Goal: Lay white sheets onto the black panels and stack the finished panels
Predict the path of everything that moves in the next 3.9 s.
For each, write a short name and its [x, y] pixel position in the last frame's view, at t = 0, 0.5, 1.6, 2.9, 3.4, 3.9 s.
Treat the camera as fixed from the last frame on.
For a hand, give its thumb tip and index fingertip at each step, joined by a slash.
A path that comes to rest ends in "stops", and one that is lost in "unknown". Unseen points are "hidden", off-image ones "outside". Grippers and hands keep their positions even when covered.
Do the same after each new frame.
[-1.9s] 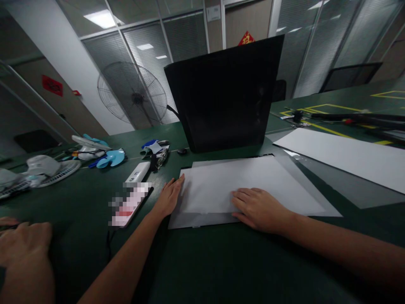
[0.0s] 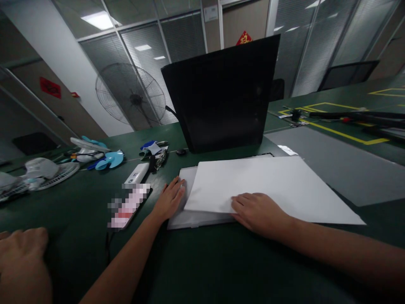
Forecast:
opaque white sheet: [256, 186] [237, 191] stops
glossy translucent film sheet: [339, 162] [339, 162] [346, 160] [233, 187] [236, 188] [236, 188]
left hand: [184, 188]/[185, 181] [186, 193]/[184, 180] [189, 194]/[185, 180] unknown
right hand: [235, 214]/[233, 209] [235, 231]/[218, 212] [295, 155]/[304, 158] [243, 218]/[230, 196] [243, 219]/[230, 195] [244, 228]/[227, 200]

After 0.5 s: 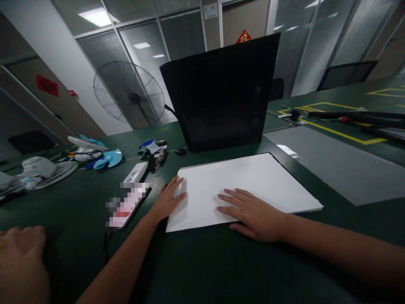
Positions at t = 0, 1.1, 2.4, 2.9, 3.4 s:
glossy translucent film sheet: [339, 162] [344, 160] [232, 186] [235, 187] [235, 187]
right hand: [234, 230]/[217, 211] [294, 155]/[302, 157] [242, 217]/[229, 195] [242, 219]/[229, 194] [243, 227]/[225, 199]

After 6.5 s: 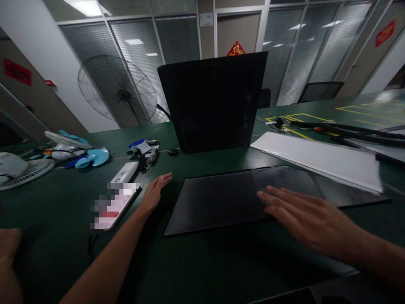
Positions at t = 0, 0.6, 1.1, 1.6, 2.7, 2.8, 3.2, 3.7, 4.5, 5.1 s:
black flat panel: [256, 197] [223, 195] [220, 189] [220, 189] [220, 189] [220, 189] [220, 189] [220, 189] [220, 189] hidden
frosted white sheet: hidden hidden hidden hidden hidden hidden hidden [314, 156] [313, 158] [244, 179]
opaque white sheet: [227, 187] [227, 187] [227, 187] [227, 187] [227, 187] [316, 158] [319, 170] [235, 184] [220, 188] [220, 188]
glossy translucent film sheet: [320, 158] [317, 158] [319, 161] [291, 174] [221, 188] [221, 188] [221, 188] hidden hidden hidden
left hand: [165, 175]/[172, 174] [180, 193]/[180, 180] [177, 189]/[176, 179] [175, 184]/[168, 177] [174, 189]/[174, 180] [174, 189]/[172, 179] [173, 188]/[170, 180] [174, 186]/[169, 178] [177, 190]/[174, 182] [171, 183]/[172, 179]
right hand: [280, 217]/[268, 210] [273, 153]/[283, 144] [287, 157]/[291, 157] [253, 171]/[253, 171] [289, 157]/[296, 151] [292, 158]/[296, 156] [279, 153]/[286, 153] [223, 215]/[215, 205] [282, 156]/[286, 158] [231, 197]/[227, 189]

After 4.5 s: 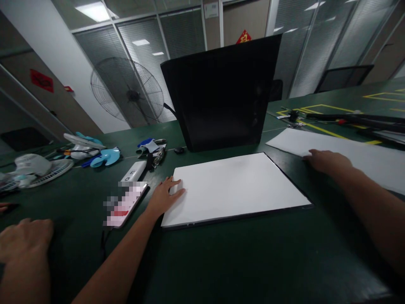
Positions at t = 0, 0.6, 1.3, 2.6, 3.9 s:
gray translucent film sheet: hidden [337, 153] [338, 155] [229, 188] [230, 180]
frosted white sheet: [335, 155] [254, 179] [229, 188] hidden hidden
left hand: [183, 190]/[180, 181] [177, 183]/[178, 179] [180, 187]/[178, 180] [179, 186]/[176, 179] [172, 190]/[177, 178]
right hand: [298, 153]/[302, 155] [239, 198]/[235, 189] [293, 156]/[298, 148] [234, 226]/[220, 204] [253, 213]/[240, 207]

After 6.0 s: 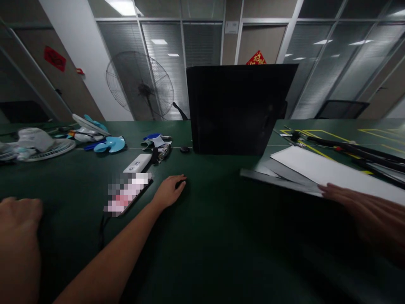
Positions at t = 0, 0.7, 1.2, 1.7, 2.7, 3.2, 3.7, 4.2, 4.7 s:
black flat panel: [316, 207] [232, 194] [232, 193] [232, 193] [232, 193] [232, 193] [232, 193] hidden hidden
gray translucent film sheet: [335, 175] [335, 175] [335, 175] [335, 175] [335, 175] [335, 175] [318, 180] [251, 189] [239, 191]
glossy translucent film sheet: hidden [323, 192] [320, 191] [323, 192] [238, 196] [233, 194] [233, 194] hidden hidden
left hand: [186, 183]/[187, 179] [188, 188]/[189, 178] [183, 184]/[185, 178] [182, 184]/[184, 178] [181, 187]/[184, 176] [188, 186]/[183, 181] [185, 184]/[180, 176] stops
right hand: [357, 228]/[331, 198] [252, 197]/[244, 185] [292, 173]/[294, 170] [294, 171]/[294, 169] [238, 216]/[227, 197] [301, 172]/[309, 167] [298, 170]/[305, 173] [241, 213]/[232, 206] [232, 229]/[224, 210]

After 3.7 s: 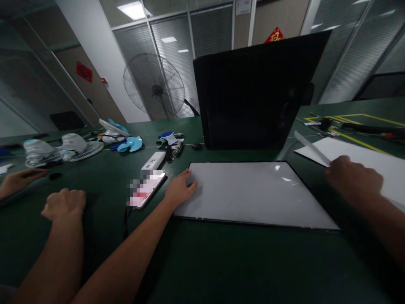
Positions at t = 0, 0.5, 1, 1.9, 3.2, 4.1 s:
gray translucent film sheet: [358, 177] [267, 188] [253, 189] [251, 192] hidden hidden
frosted white sheet: hidden [353, 162] [353, 162] [366, 167] [250, 190] [245, 193]
opaque white sheet: hidden hidden hidden hidden [368, 166] [342, 188]
left hand: [196, 181]/[192, 173] [192, 175]/[192, 169] [200, 180]/[193, 171] [202, 193]/[197, 174] [198, 185]/[198, 176] [197, 184]/[199, 176]
right hand: [329, 165]/[338, 167] [256, 212]/[247, 204] [247, 229]/[237, 208] [322, 167]/[332, 159] [287, 175]/[283, 161] [281, 176]/[283, 176]

